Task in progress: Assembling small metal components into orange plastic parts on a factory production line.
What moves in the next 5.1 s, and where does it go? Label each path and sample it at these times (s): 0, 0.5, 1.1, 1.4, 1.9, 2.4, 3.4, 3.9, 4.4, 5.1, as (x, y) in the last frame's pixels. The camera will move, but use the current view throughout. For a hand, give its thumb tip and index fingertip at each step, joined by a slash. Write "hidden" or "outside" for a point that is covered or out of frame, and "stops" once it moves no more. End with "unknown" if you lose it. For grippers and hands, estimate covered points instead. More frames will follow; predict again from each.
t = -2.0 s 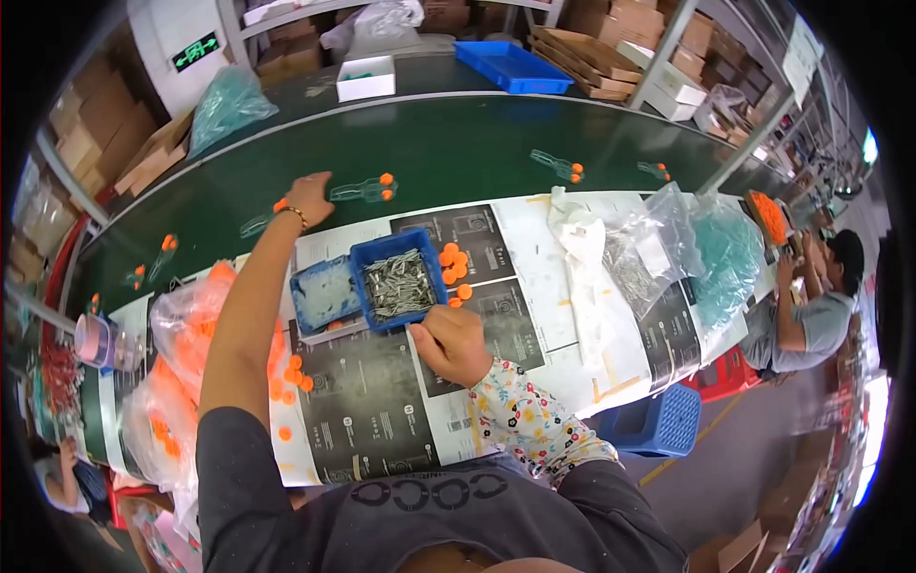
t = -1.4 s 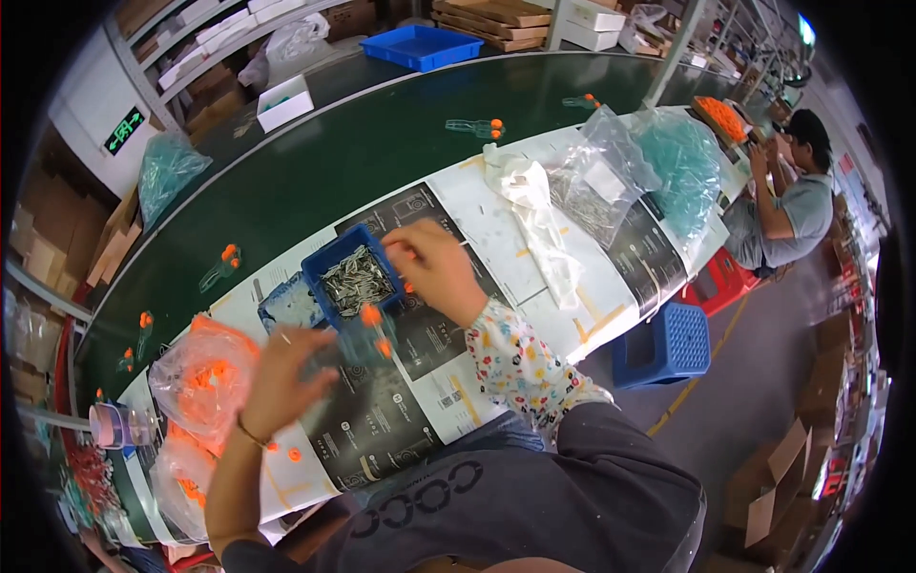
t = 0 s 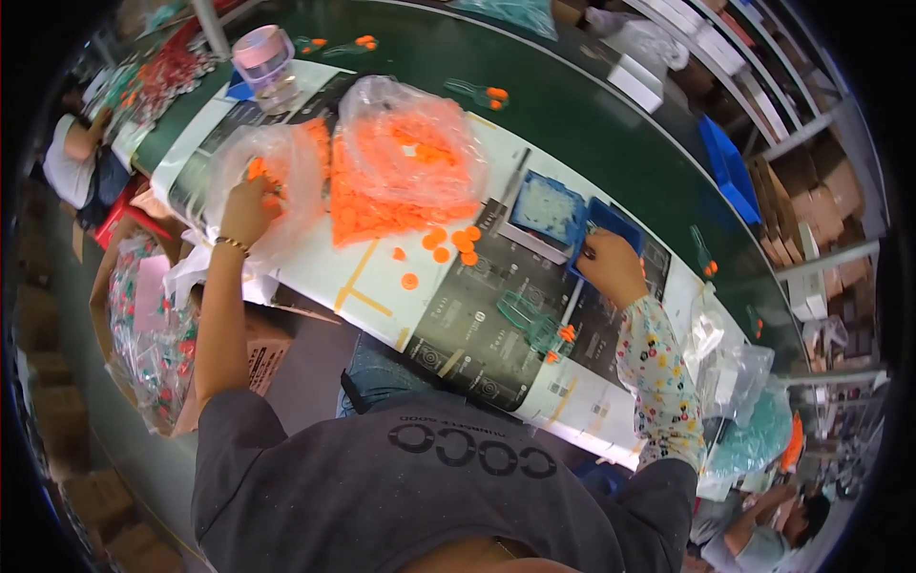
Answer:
orange plastic wheel disc: hidden hidden hidden (284, 160) (509, 239) (511, 251) (569, 280) (550, 285) (528, 280) (534, 311)
small metal pin: hidden hidden hidden hidden (536, 264) (515, 256) hidden hidden hidden hidden
small dark hand tool: hidden hidden hidden (588, 255) (584, 293) hidden hidden hidden hidden (573, 336)
left hand: (272, 201)/(270, 193) (271, 194)/(270, 187) (265, 186)/(262, 187) (278, 161)/(285, 158) (507, 240)/(508, 233) (498, 241)/(509, 239) (467, 148)/(462, 143) (531, 265)/(530, 259) (515, 280)/(513, 268) (530, 316)/(536, 290)
right hand: (583, 253)/(587, 252) (572, 219)/(575, 219) (556, 208)/(560, 209) (557, 238)/(555, 241) (541, 276)/(537, 275) (524, 261)/(523, 255) (573, 283)/(564, 281) (551, 289)/(551, 288) (532, 289)/(535, 290) (543, 320)/(552, 303)

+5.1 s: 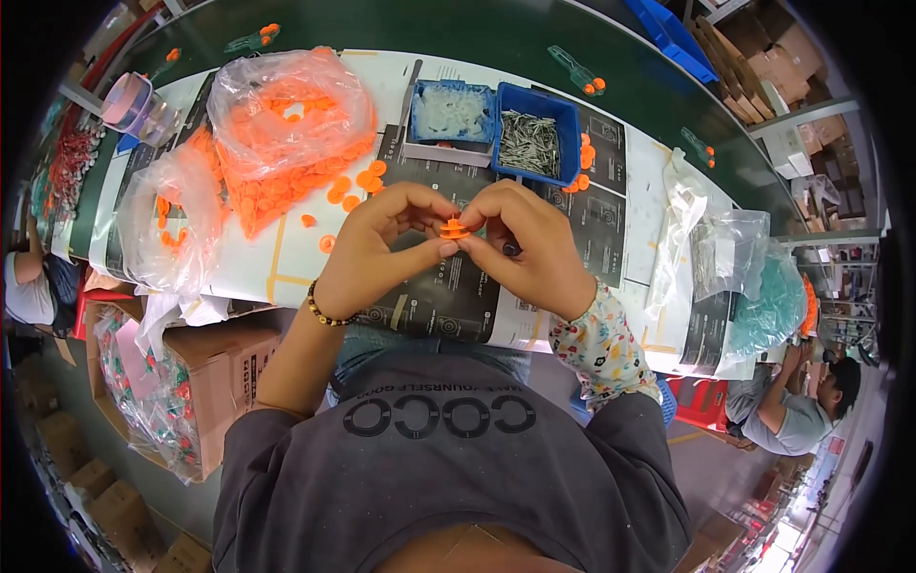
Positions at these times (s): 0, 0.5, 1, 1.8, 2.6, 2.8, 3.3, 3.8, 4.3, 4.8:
clear green plastic frame with orange wheels: (478, 251) (493, 251) (474, 256) (468, 263) (475, 265) (464, 257) (481, 256) (394, 25) (319, 35) (319, 35)
clear green plastic frame with orange wheels: (577, 70) (577, 70) (577, 70) (577, 70) (577, 70) (577, 70) (577, 70) (577, 70) (534, 49) (569, 177)
orange plastic wheel disc: (454, 233) (512, 226) (484, 240) (478, 242) (480, 249) (472, 237) (481, 242) (414, 7) hidden hidden
left hand: (450, 241)/(448, 208) (506, 257)/(506, 205) (481, 272)/(482, 215) (462, 279)/(469, 243) (466, 279)/(471, 240) (464, 279)/(466, 242) (460, 277)/(469, 238) (399, 32)/outside (462, 48)/(491, 39) (443, 167)/(470, 125)
right hand: (470, 240)/(471, 217) (518, 228)/(521, 218) (495, 236)/(503, 233) (546, 228)/(504, 252) (534, 225)/(508, 256) (546, 201)/(517, 238) (573, 184)/(549, 219) (566, 182)/(563, 207) (529, 191)/(546, 210) (571, 174)/(570, 185)

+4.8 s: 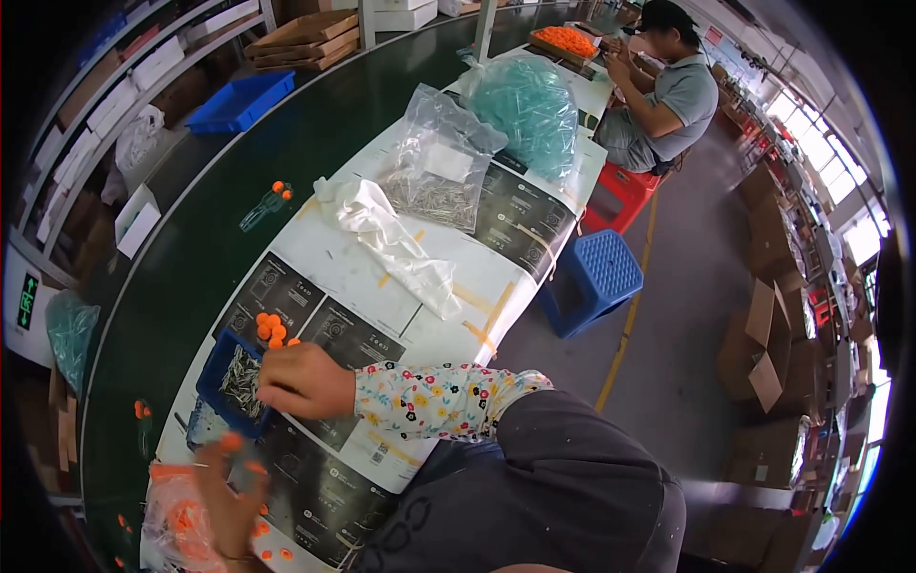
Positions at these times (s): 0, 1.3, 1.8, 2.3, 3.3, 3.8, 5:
clear green plastic frame with orange wheels: (240, 461) (292, 483) stops
left hand: (250, 467)/(223, 434) outside outside outside (246, 540)/(240, 527) (257, 537)/(248, 525) (268, 541)/(249, 535)
right hand: (263, 400)/(278, 393) (255, 399)/(251, 393) (254, 389)/(250, 383) (219, 404)/(217, 396) (255, 522)/(252, 518) (262, 521)/(259, 519) (267, 520)/(265, 516)

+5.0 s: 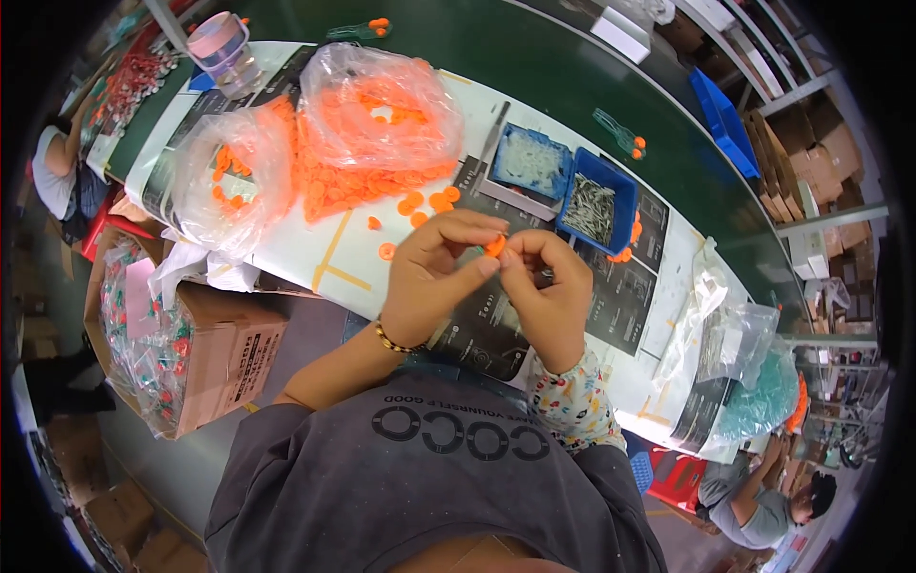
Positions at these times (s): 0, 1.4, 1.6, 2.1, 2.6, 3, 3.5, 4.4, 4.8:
clear green plastic frame with orange wheels: (504, 262) (504, 262) (504, 262) (504, 262) (510, 275) (515, 284) (508, 293) (503, 291) (502, 244)
orange plastic wheel disc: (495, 246) (521, 255) (519, 257) (510, 293) (552, 283) (539, 271) (523, 282) (525, 248) (526, 232)
small dark hand tool: hidden (562, 291) (558, 297) (551, 319) (604, 305) hidden hidden hidden hidden
left hand: (482, 257)/(486, 229) (502, 238)/(508, 229) (501, 243)/(507, 238) (501, 274)/(508, 268) (546, 303)/(548, 274) (511, 298)/(538, 242) (508, 301)/(528, 254) (503, 303)/(514, 274) (497, 249)/(523, 207)
right hand: (503, 252)/(509, 250) (528, 264)/(534, 261) (525, 267)/(531, 263) (519, 295)/(529, 279) (559, 297)/(568, 283) (547, 276)/(555, 266) (541, 266)/(547, 262) (560, 269)/(546, 294) (689, 245)/(660, 264)

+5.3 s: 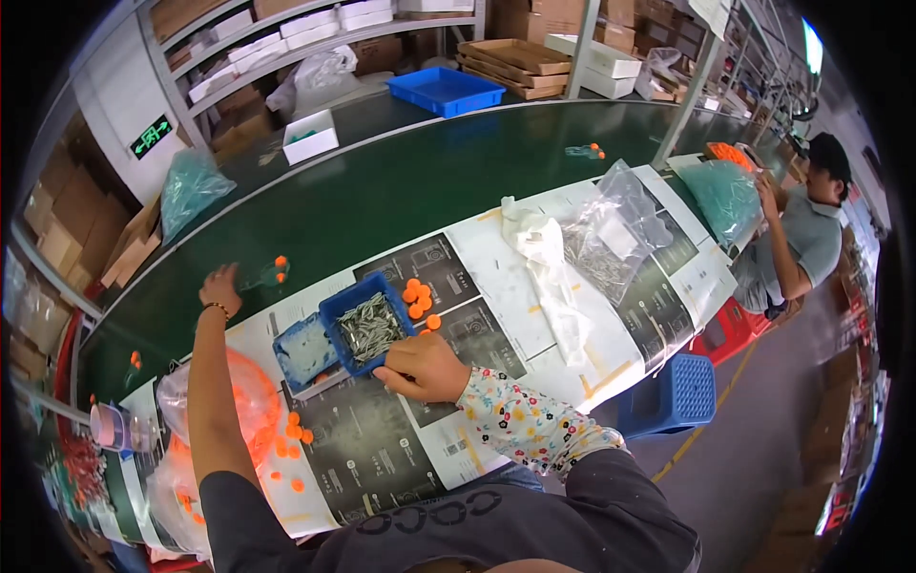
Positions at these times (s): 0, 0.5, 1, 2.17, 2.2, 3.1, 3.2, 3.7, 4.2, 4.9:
clear green plastic frame with orange wheels: (244, 356) (190, 319) stops
clear green plastic frame with orange wheels: (265, 275) (294, 298) (357, 446) stops
small dark hand tool: hidden hidden hidden hidden hidden hidden hidden (331, 434) (337, 452) (339, 451)
left hand: (243, 289)/(231, 269) (300, 325)/(293, 285) (345, 455)/(331, 418) (204, 495)/(201, 485) (203, 495)/(201, 485) (211, 484)/(205, 471) (223, 482)/(217, 468) (272, 450)/(273, 434) (280, 454)/(284, 442) (280, 460)/(282, 449)
right hand: (382, 371)/(408, 371) (391, 334)/(405, 336) (377, 335)/(372, 328) (375, 328)/(377, 320) (375, 328)/(377, 320) (315, 345)/(318, 339) (313, 346)/(317, 339) (298, 435)/(298, 434) (301, 447)/(299, 445) unknown

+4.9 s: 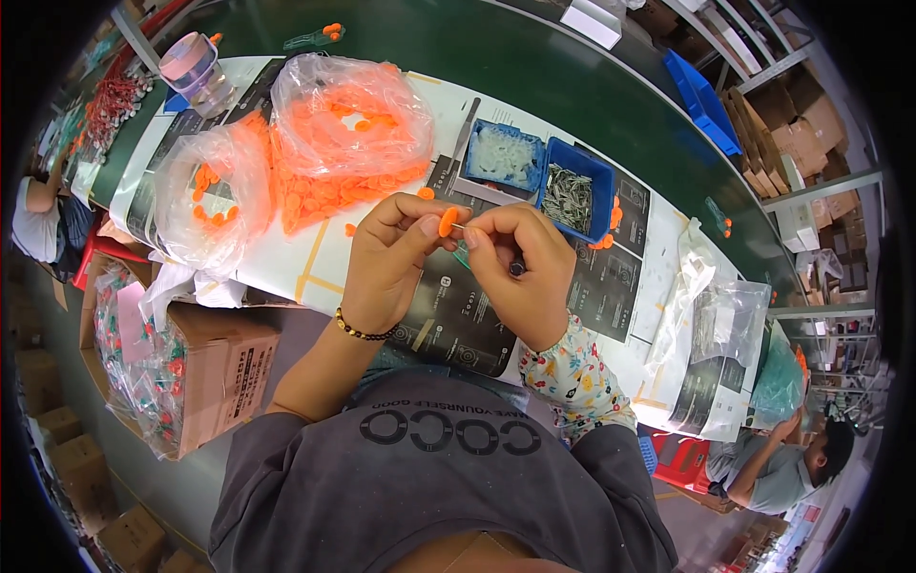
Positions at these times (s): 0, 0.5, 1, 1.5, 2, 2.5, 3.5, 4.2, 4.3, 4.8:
clear green plastic frame with orange wheels: (462, 258) (462, 258) (462, 258) (462, 258) (462, 258) (462, 258) (462, 258) (498, 289) (501, 287) (492, 298)
orange plastic wheel disc: (448, 222) (454, 235) (501, 263) (499, 254) (484, 246) (500, 252) (517, 314) (518, 272) (517, 271) hidden
small dark hand tool: (517, 267) (513, 267) hidden hidden hidden (534, 301) (564, 329) hidden hidden hidden
left hand: (431, 220)/(442, 212) (439, 234)/(445, 219) (352, 120)/(352, 116) (352, 100)/(357, 89) (458, 231)/(466, 224) (474, 240)/(488, 234) (509, 333)/(518, 299) (507, 302)/(526, 241) (507, 300)/(526, 239) (507, 306)/(518, 254)

